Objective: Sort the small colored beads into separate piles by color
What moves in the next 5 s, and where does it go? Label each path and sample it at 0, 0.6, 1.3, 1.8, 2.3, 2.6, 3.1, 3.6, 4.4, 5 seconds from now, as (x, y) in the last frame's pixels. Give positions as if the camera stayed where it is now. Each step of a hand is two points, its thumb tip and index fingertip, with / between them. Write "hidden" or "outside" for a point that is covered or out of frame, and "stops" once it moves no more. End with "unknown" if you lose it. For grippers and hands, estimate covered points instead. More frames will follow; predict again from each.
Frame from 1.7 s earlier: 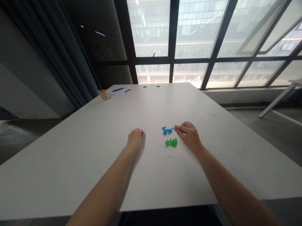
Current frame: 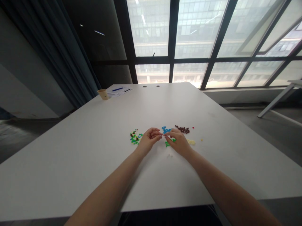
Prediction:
dark red-brown bead: (153, 133) (161, 136) (165, 136) (191, 130) (191, 130) (190, 129) hidden hidden hidden hidden
left hand: (162, 136)/(159, 131) (160, 136)/(161, 132) (162, 138)/(162, 134) (133, 135)/(133, 132) (134, 136)/(134, 135) (135, 137)/(136, 136) (141, 135)/(144, 135) (151, 132)/(152, 132) (163, 139)/(165, 139) (164, 140)/(166, 140)
right hand: (166, 137)/(164, 137) (170, 134)/(166, 134) (167, 137)/(164, 136) (193, 130)/(192, 130) (193, 130)/(191, 130) (193, 129)/(190, 129) (191, 129)/(188, 129) (187, 129)/(184, 129) (177, 132)/(174, 132) (171, 139)/(167, 136)

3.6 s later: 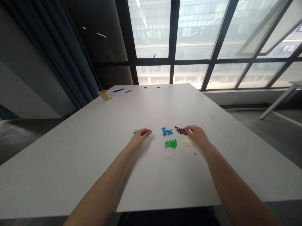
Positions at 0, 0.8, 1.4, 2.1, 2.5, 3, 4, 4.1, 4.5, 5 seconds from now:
blue bead: hidden hidden hidden hidden hidden hidden (152, 135) (153, 135) (157, 136) (160, 141)
left hand: (150, 133)/(152, 132) (162, 140)/(164, 140) (164, 141)/(165, 141) (162, 137)/(163, 138) (159, 135)/(160, 136) (142, 130)/(145, 129) (153, 135)/(153, 135) (155, 135)/(155, 135) (157, 137)/(158, 135) (160, 143)/(161, 142)
right hand: (187, 130)/(184, 130) (176, 133)/(173, 133) (170, 140)/(167, 137) (169, 140)/(167, 139) (168, 141)/(165, 141) (172, 137)/(168, 137) (176, 134)/(173, 134) (176, 134)/(173, 134) (175, 134)/(173, 134) (174, 133)/(170, 131)

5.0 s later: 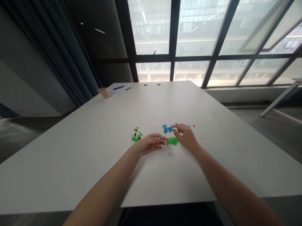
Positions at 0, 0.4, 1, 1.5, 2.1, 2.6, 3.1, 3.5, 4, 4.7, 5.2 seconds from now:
blue bead: (161, 138) (163, 138) (178, 127) (174, 130) (173, 129) hidden hidden hidden hidden hidden hidden
pale yellow bead: hidden hidden hidden hidden hidden (158, 132) (162, 136) (162, 137) (162, 136) (177, 128) (188, 137)
left hand: (161, 140)/(162, 139) (163, 139)/(165, 138) (153, 133)/(154, 133) (150, 141)/(152, 142) (154, 135)/(155, 136) (160, 133)/(161, 132) (164, 138)/(166, 136) (164, 138)/(166, 137) (162, 137)/(166, 137) (162, 136)/(166, 134) (159, 133)/(162, 135)
right hand: (175, 130)/(171, 128) (166, 140)/(163, 138) (179, 128)/(177, 127) (177, 131)/(174, 130) (177, 131)/(174, 131) (177, 130)/(173, 129) (176, 130)/(172, 130) (173, 131)/(168, 130) (170, 134)/(165, 132) (179, 129)/(177, 130) (190, 137)/(188, 138)

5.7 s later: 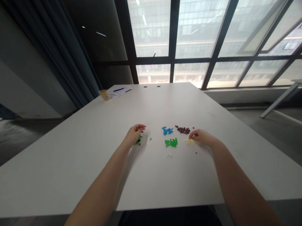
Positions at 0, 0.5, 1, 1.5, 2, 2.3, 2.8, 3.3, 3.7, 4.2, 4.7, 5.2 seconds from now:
green bead: (151, 139) (151, 138) (160, 135) (164, 136) (165, 138) (165, 139) (171, 134) (178, 141) stops
pale yellow bead: (148, 145) (148, 145) (148, 145) (148, 145) (148, 145) (148, 145) (148, 145) (148, 145) (149, 143) (159, 135) (163, 137) (179, 130)
left hand: (146, 129)/(145, 128) (151, 139)/(152, 140) (159, 136)/(159, 136) (163, 137)/(164, 138) (164, 139)/(166, 140) (165, 140)/(166, 140) (161, 137)/(162, 136) (148, 146)/(148, 142) (147, 145)/(149, 143) (158, 137)/(161, 130) (162, 141)/(164, 135) (159, 137)/(161, 131)
right hand: (193, 138)/(190, 140) (187, 136)/(187, 139) (183, 135)/(182, 137) (178, 136)/(176, 138) (175, 135)/(170, 129) (169, 141)/(166, 135) (173, 136)/(171, 133) (180, 142)/(179, 141) (180, 141)/(178, 140) (173, 138)/(171, 137) (166, 141)/(165, 138) (180, 131)/(178, 131)

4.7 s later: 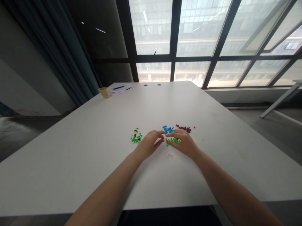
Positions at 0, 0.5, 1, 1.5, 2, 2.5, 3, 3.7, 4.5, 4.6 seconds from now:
pale yellow bead: (164, 136) (180, 129) (187, 141) (187, 142) (186, 142) (186, 144) hidden hidden hidden hidden
left hand: (163, 140)/(165, 134) (160, 137)/(162, 130) (159, 137)/(162, 132) (153, 134)/(156, 129) (151, 132)/(153, 128) (151, 132)/(153, 128) (152, 132)/(154, 129) (137, 129)/(140, 128) (143, 133)/(143, 134) (142, 133)/(142, 134)
right hand: (168, 140)/(166, 138) (181, 130)/(179, 131) (189, 141)/(188, 142) (191, 141)/(188, 142) (192, 141)/(187, 142) (193, 143)/(187, 144) (192, 144)/(185, 144) (193, 142)/(186, 143) (192, 139)/(185, 139) (192, 138)/(185, 139)

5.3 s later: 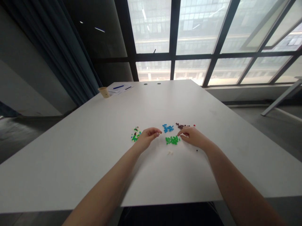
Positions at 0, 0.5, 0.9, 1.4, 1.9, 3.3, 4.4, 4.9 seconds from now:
pale yellow bead: (160, 132) (164, 138) (164, 139) (185, 131) (187, 137) hidden hidden hidden
left hand: (161, 134)/(161, 133) (164, 138)/(165, 138) (166, 141)/(167, 141) (161, 134)/(164, 133) (162, 135)/(165, 135) (150, 129)/(150, 130) (161, 133)/(160, 131) (163, 136)/(161, 136)
right hand: (183, 136)/(178, 137) (170, 138)/(168, 138) (167, 139)/(164, 141) (188, 131)/(186, 132) (188, 136)/(187, 137) (186, 130)/(187, 134) (183, 131)/(182, 135) (180, 131)/(179, 133)

